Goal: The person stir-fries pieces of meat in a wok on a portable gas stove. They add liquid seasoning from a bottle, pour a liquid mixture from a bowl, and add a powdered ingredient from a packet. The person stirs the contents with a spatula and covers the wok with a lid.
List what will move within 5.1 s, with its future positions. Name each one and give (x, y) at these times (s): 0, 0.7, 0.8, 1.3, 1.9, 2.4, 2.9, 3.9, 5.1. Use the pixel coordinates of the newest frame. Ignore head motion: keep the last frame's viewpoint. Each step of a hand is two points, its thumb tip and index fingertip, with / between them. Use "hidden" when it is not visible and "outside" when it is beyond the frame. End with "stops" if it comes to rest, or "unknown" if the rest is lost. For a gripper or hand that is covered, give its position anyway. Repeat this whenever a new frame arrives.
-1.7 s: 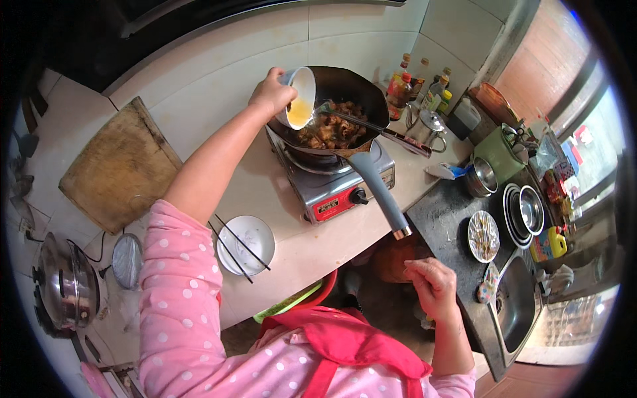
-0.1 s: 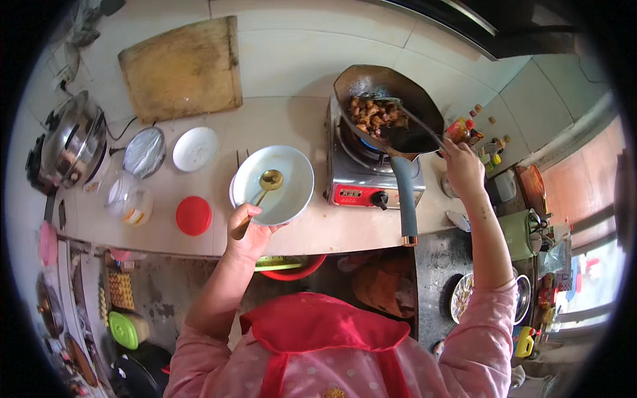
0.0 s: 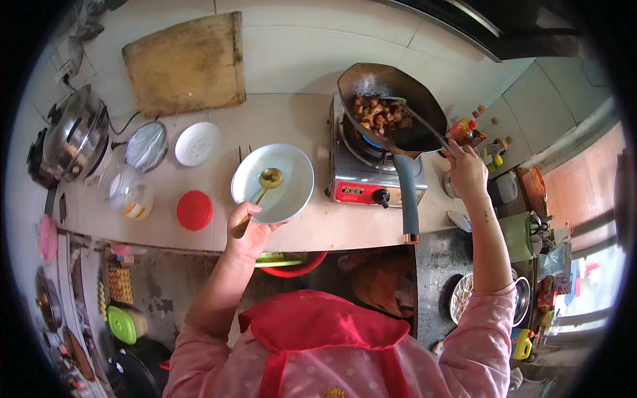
white ceramic bowl: (274, 184) (212, 285) (197, 293) (117, 315) (68, 351) hidden hidden hidden hidden
gold spoon: (261, 194) (210, 296) (196, 303) (122, 328) (73, 357) hidden hidden hidden hidden
metal spatula: (420, 120) (402, 130) (402, 130) hidden hidden hidden hidden hidden hidden
left hand: (255, 206)/(270, 181) (211, 313)/(209, 286) (194, 322)/(193, 297) (125, 345)/(122, 323) (74, 361)/(73, 359) unknown
right hand: (451, 157)/(451, 141) (387, 197)/(387, 198) (389, 198)/(389, 200) (290, 254)/(303, 245) (83, 297)/(81, 293) unknown

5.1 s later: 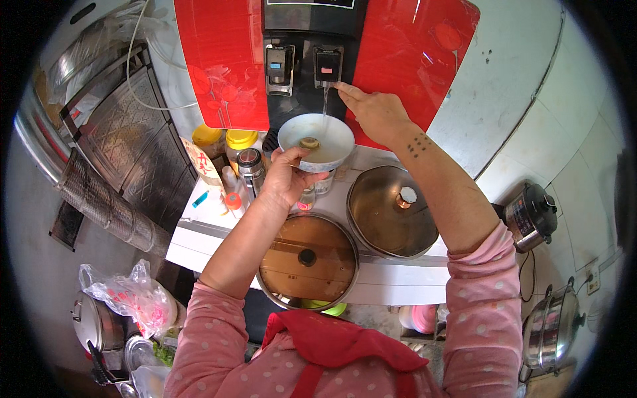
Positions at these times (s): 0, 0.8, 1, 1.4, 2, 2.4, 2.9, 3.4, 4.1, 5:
left hand: (302, 149)/(306, 145) (296, 136)/(295, 144) (295, 135)/(296, 143) (295, 134)/(300, 140) (294, 133)/(303, 138) (296, 135)/(295, 143) (296, 135)/(296, 143) (295, 134)/(298, 141) (297, 134)/(295, 143) (291, 131)/(301, 139)

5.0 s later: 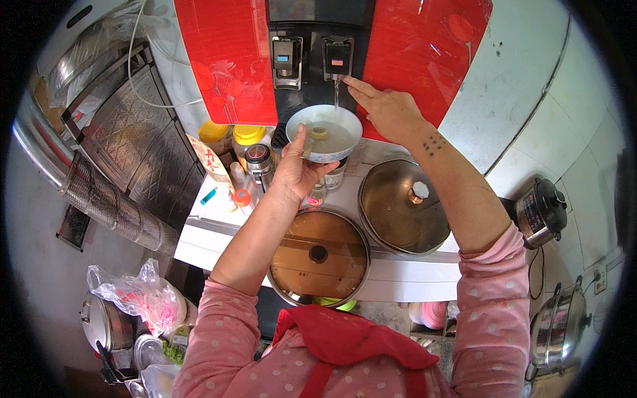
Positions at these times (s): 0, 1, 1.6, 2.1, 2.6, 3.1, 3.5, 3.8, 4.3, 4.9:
white ceramic bowl: (323, 133) (355, 188) (445, 231) (468, 262) (464, 271) (469, 276) (473, 279) (494, 302) outside hidden
gold spoon: (316, 139) (340, 194) (429, 235) (455, 264) (449, 273) (457, 276) (462, 279) (481, 301) outside hidden
left hand: (300, 125)/(310, 133) (244, 148)/(260, 154) (179, 66)/(193, 65) (183, 65)/(193, 65) (179, 73)/(191, 71) (181, 68)/(193, 68) (169, 76)/(182, 75) (310, 174)/(313, 165) outside unknown
right hand: (376, 109)/(354, 88) (392, 187)/(369, 191) (477, 241)/(455, 236) (495, 271)/(475, 266) (491, 283)/(473, 275) (493, 289)/(476, 280) (495, 292)/(480, 281) (512, 326)/(497, 311) outside unknown

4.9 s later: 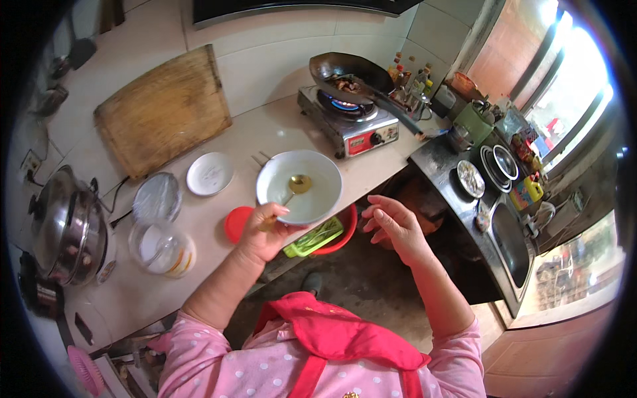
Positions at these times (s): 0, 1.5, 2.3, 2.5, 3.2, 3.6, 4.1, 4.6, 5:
white ceramic bowl: (299, 188) (341, 50) (330, 58) (354, 113) (442, 152) (440, 148) stops
gold spoon: (290, 197) hidden (326, 63) (347, 117) (436, 151) stops
metal spatula: (376, 94) (415, 68) (379, 66) (389, 70) (423, 75) (408, 65) (391, 83) (375, 79) (384, 68)
left hand: (279, 210)/(293, 192) (324, 56)/(303, 49) (292, 84)/(287, 80) (319, 152)/(313, 147) (431, 165)/(423, 158) (429, 154)/(411, 158) (380, 166)/(381, 170) (350, 176)/(351, 179) (351, 177)/(352, 179)
right hand: (376, 212)/(369, 198) (445, 75)/(436, 70) (405, 78)/(396, 72) (418, 78)/(407, 73) (451, 90)/(445, 82) (432, 75)/(427, 69) (410, 78)/(416, 83) (405, 90)/(401, 90) (426, 81)/(418, 74)

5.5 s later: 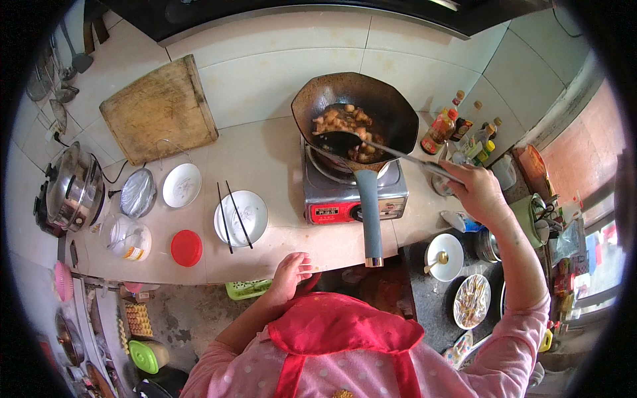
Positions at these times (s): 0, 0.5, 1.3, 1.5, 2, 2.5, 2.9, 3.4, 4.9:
metal spatula: (392, 152) (379, 101) (415, 105) (398, 118) (424, 140) (391, 118) (398, 112) (401, 110) (372, 152)
left hand: (299, 254)/(305, 255) (295, 256)/(300, 257) (312, 245)/(323, 249) (363, 226)/(383, 241) (366, 231)/(383, 243) (339, 232)/(363, 232) (324, 233)/(349, 234) (333, 234)/(356, 238) (310, 227)/(329, 227)
right hand: (457, 184)/(448, 162) (433, 133)/(417, 112) (460, 139)/(453, 119) (438, 147)/(432, 127) (484, 164)/(473, 146) (454, 143)/(436, 121) (457, 139)/(439, 120) (460, 142)/(444, 119) (463, 204)/(464, 188)

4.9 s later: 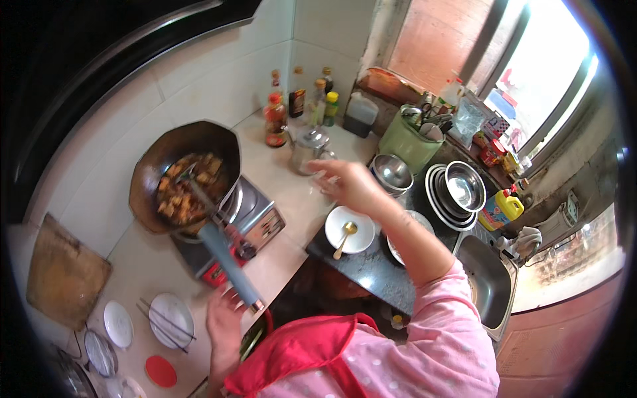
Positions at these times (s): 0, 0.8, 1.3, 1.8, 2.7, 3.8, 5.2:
metal spatula: (212, 208) (212, 208) (210, 204) (179, 202) (173, 208) (176, 213) (194, 222)
printed seasoning packet: (466, 119) (464, 120) (484, 89) (237, 82) (204, 124) (212, 135) (281, 84)
left hand: (209, 299)/(225, 286) (191, 231)/(186, 219) (221, 236)/(227, 204) (188, 228)/(184, 215) (184, 234)/(178, 221) (187, 243)/(182, 228) (214, 263)/(219, 248)
right hand: (319, 184)/(310, 167) (464, 135)/(463, 140) (509, 104)/(512, 102) (277, 69)/(289, 75) (244, 106)/(256, 105) (252, 116)/(259, 116) (314, 94)/(299, 93)

